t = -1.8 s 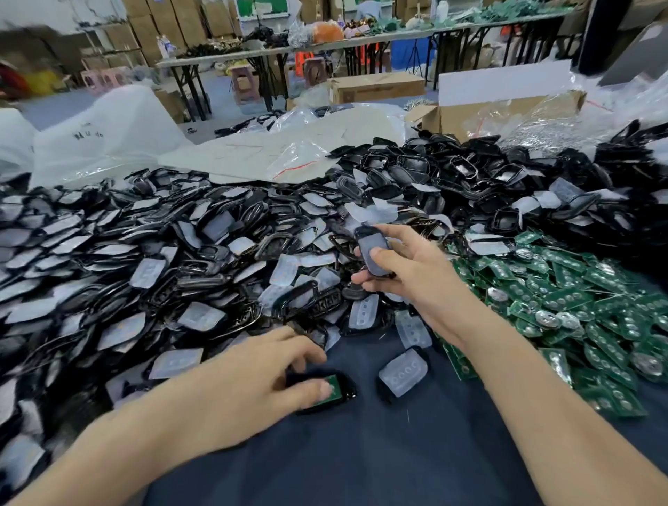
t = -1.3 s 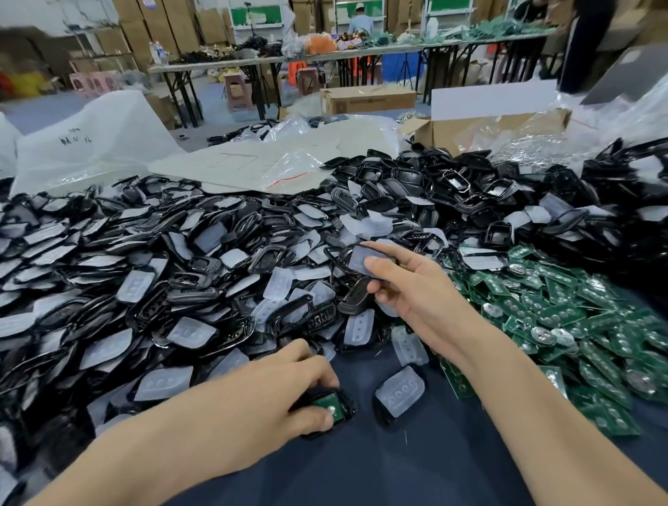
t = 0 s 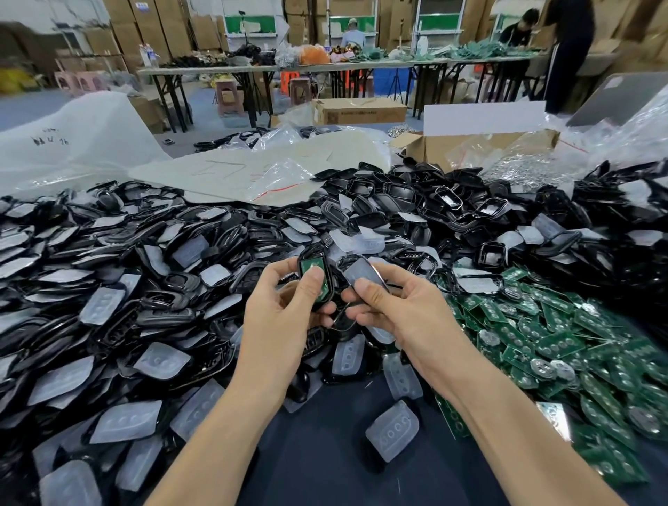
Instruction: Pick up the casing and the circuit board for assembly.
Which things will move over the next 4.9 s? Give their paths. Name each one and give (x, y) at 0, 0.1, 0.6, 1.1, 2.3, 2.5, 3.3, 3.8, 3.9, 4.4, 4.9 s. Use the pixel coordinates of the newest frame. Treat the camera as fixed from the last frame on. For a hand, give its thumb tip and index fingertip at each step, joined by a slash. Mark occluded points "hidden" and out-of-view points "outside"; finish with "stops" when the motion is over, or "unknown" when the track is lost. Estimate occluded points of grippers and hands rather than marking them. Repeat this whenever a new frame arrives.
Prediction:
black casing half with green circuit board: (315, 276) (312, 274) (310, 273) (304, 274) (322, 277) (319, 272) (313, 272) (320, 274) (319, 273) (336, 278) (340, 282)
black casing half with translucent button pad: (364, 278) (366, 275) (355, 286) (358, 286) (363, 285) (365, 278) (369, 276) (349, 294) (352, 291) (367, 285) (367, 288)
left hand: (317, 268)/(312, 262) (315, 267)/(311, 260) (314, 266)/(309, 259) (310, 265)/(304, 259) (323, 282)/(319, 253) (318, 277)/(313, 249) (317, 278)/(313, 271) (327, 285)/(316, 264) (328, 283)/(314, 264) (340, 285)/(337, 256) (345, 289)/(348, 263)
right hand: (358, 283)/(355, 267) (357, 279)/(354, 270) (349, 294)/(345, 275) (355, 295)/(351, 273) (358, 285)/(358, 267) (358, 282)/(351, 256) (366, 275)/(367, 263) (346, 293)/(350, 276) (349, 290)/(350, 271) (361, 280)/(368, 266) (362, 281)/(373, 272)

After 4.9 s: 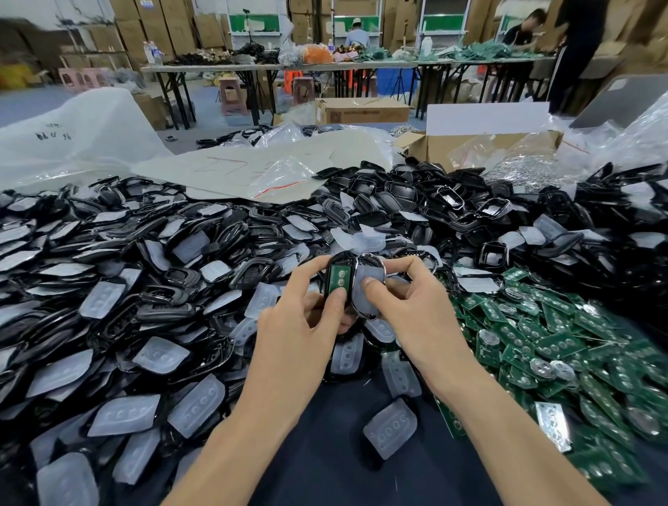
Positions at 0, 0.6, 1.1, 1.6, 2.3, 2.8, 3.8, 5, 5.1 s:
black casing half with green circuit board: (340, 280) (342, 285) (344, 282) (352, 276) (359, 278) (351, 284) (347, 277) stops
black casing half with translucent button pad: (367, 286) (364, 288) (358, 282) (358, 276) (365, 277) (353, 281) (348, 275) stops
left hand: (345, 287)/(348, 260) (347, 296)/(342, 265) (348, 296)/(340, 257) (347, 301)/(350, 258) (343, 303)/(355, 261) (327, 297)/(342, 262) (323, 276)/(338, 259) (318, 274)/(333, 266) (318, 273)/(333, 266)
right hand: (362, 279)/(373, 270) (358, 285)/(373, 280) (353, 280)/(364, 280) (349, 279)/(362, 275) (348, 282)/(356, 259) (361, 271)/(352, 258) (369, 265)/(356, 244) (372, 270)/(359, 252) (372, 268)/(360, 251)

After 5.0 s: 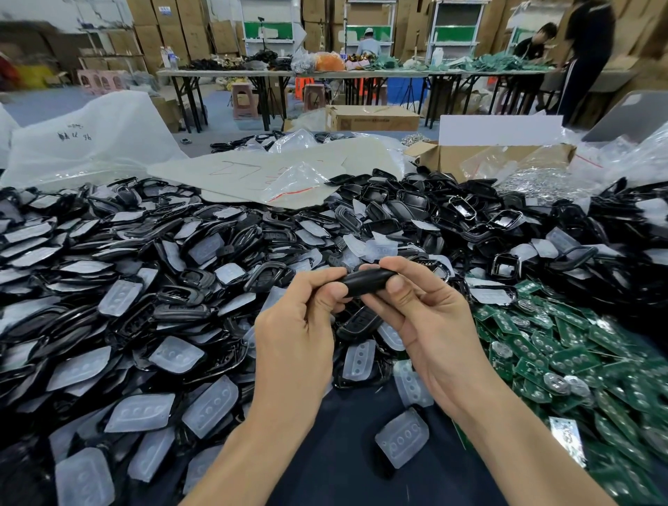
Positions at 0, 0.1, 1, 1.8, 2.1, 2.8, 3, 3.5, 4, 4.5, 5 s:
left hand: (336, 280)/(351, 273) (336, 279)/(351, 272) (337, 279)/(351, 261) (336, 274)/(353, 281) (359, 285)/(362, 265) (346, 285)/(352, 271) (349, 281)/(353, 263) (349, 289)/(358, 272) (352, 282)/(347, 259) (361, 298)/(369, 278) (359, 289)/(369, 271)
right hand: (389, 278)/(377, 260) (389, 276)/(377, 259) (395, 275)/(385, 244) (392, 262)/(383, 252) (394, 271)/(392, 261) (386, 279)/(386, 269) (387, 279)/(387, 267) (382, 282)/(382, 271) (387, 280)/(376, 271) (389, 276)/(375, 263) (376, 285)/(378, 260)

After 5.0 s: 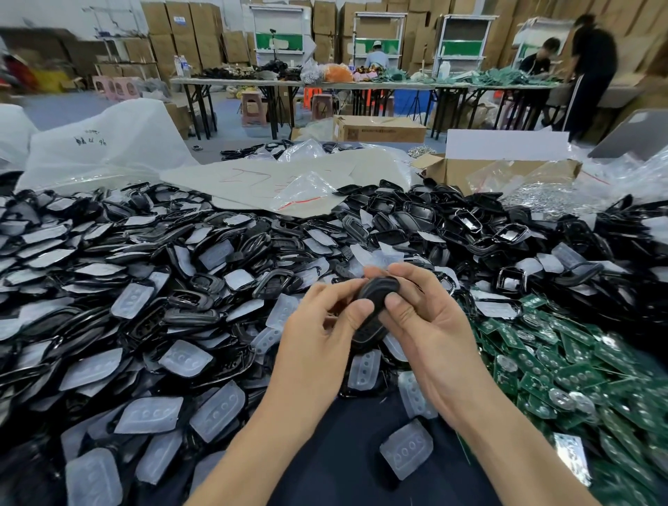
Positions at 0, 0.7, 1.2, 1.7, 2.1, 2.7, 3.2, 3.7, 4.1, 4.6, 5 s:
black casing half with green circuit board: (373, 296) (360, 299) (362, 299) (358, 301) (353, 323) (352, 301) (353, 297) (352, 302) (351, 297) (361, 298) (370, 299)
black casing half with translucent button pad: (373, 294) (360, 297) (362, 297) (358, 299) (355, 323) (353, 300) (353, 295) (352, 300) (351, 295) (361, 296) (370, 296)
left hand: (366, 298)/(377, 281) (368, 299)/(380, 280) (367, 300)/(381, 283) (362, 298)/(375, 286) (345, 298)/(365, 301) (347, 284)/(357, 292) (355, 294)/(362, 286) (351, 300)/(360, 295) (362, 305)/(361, 286) (372, 313)/(371, 275) (364, 307)/(372, 292)
right hand: (383, 295)/(386, 272) (372, 302)/(384, 301) (370, 305)/(385, 304) (368, 305)/(374, 301) (366, 305)/(368, 305) (373, 300)/(376, 297) (376, 303)/(382, 296) (373, 306)/(379, 304) (378, 299)/(388, 287) (375, 300)/(384, 277) (378, 299)/(384, 278)

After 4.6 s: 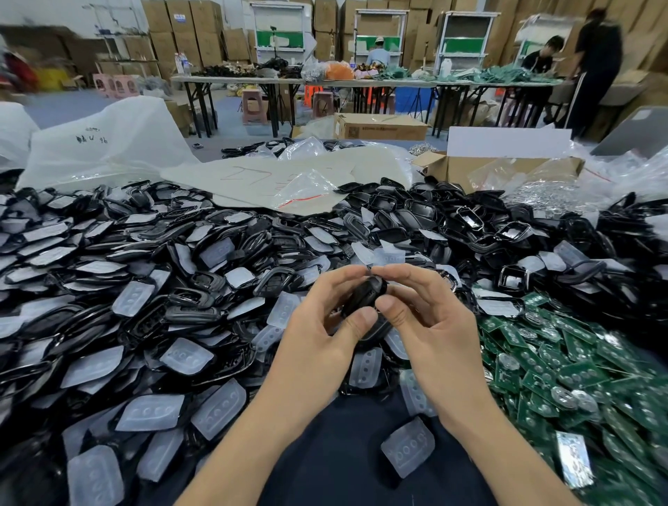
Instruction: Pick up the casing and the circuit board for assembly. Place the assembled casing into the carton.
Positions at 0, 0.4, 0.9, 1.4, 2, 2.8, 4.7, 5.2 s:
black casing half with green circuit board: (362, 296) (370, 297) (361, 294) (362, 296) (353, 318) (363, 309) hidden hidden
black casing half with translucent button pad: (362, 294) (370, 294) (361, 292) (363, 294) (354, 318) (364, 307) hidden hidden
left hand: (373, 311)/(372, 273) (365, 305)/(373, 290) (361, 298)/(372, 285) (351, 292)/(369, 288) (349, 282)/(372, 302) (373, 301)/(377, 303) unknown
right hand: (375, 298)/(385, 274) (379, 297)/(384, 276) (373, 297)/(386, 282) (367, 308)/(382, 293) (362, 307)/(371, 296) (369, 305)/(377, 303) unknown

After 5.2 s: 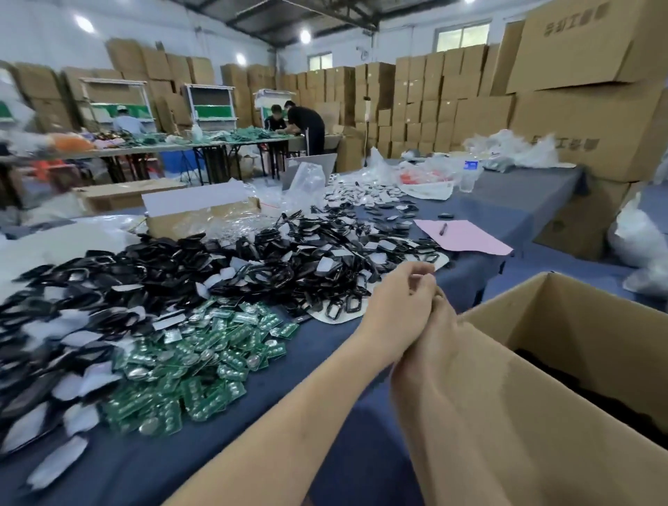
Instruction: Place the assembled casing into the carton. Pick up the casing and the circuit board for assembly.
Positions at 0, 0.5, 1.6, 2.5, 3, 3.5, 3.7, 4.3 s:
empty black casing half: hidden hidden hidden (72, 291) (74, 279) (7, 353) (53, 328) (104, 315)
left hand: (428, 277)/(435, 270) (32, 365)/(51, 348) outside/(14, 386) (53, 291)/(61, 289) (57, 281)/(62, 282) outside outside (51, 414)/(52, 418)

